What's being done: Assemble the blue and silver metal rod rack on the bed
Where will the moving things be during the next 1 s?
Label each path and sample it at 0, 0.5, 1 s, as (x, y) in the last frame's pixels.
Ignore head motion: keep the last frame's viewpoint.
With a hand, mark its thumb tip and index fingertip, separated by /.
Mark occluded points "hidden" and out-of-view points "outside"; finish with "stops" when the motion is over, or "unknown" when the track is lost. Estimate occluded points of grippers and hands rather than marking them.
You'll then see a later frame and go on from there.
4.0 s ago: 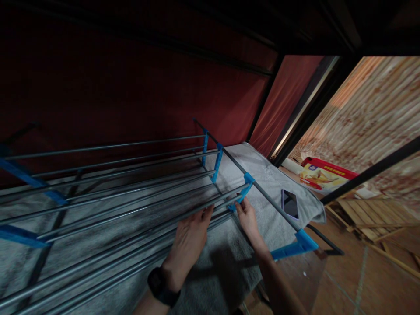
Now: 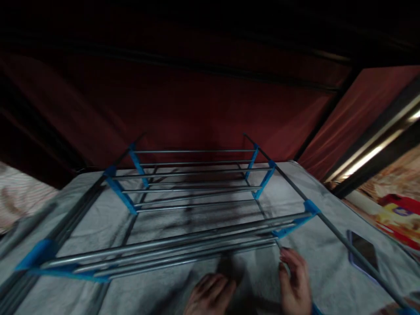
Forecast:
blue and silver metal rod rack: (194, 210) (194, 210) (209, 201)
left hand: (218, 295)/(235, 284) (183, 122)/(194, 128) (214, 196)/(222, 187)
right hand: (280, 266)/(280, 254) (242, 138)/(236, 141) (279, 169)/(281, 170)

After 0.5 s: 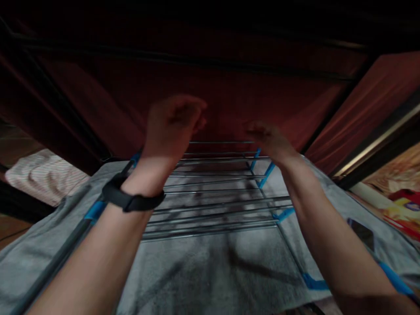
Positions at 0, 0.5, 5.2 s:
blue and silver metal rod rack: (210, 197) (219, 186) (213, 190)
left hand: (204, 114)/(211, 119) (224, 182)/(230, 176) (155, 190)/(155, 187)
right hand: (250, 127)/(244, 131) (285, 160)/(287, 160) (207, 190)/(203, 186)

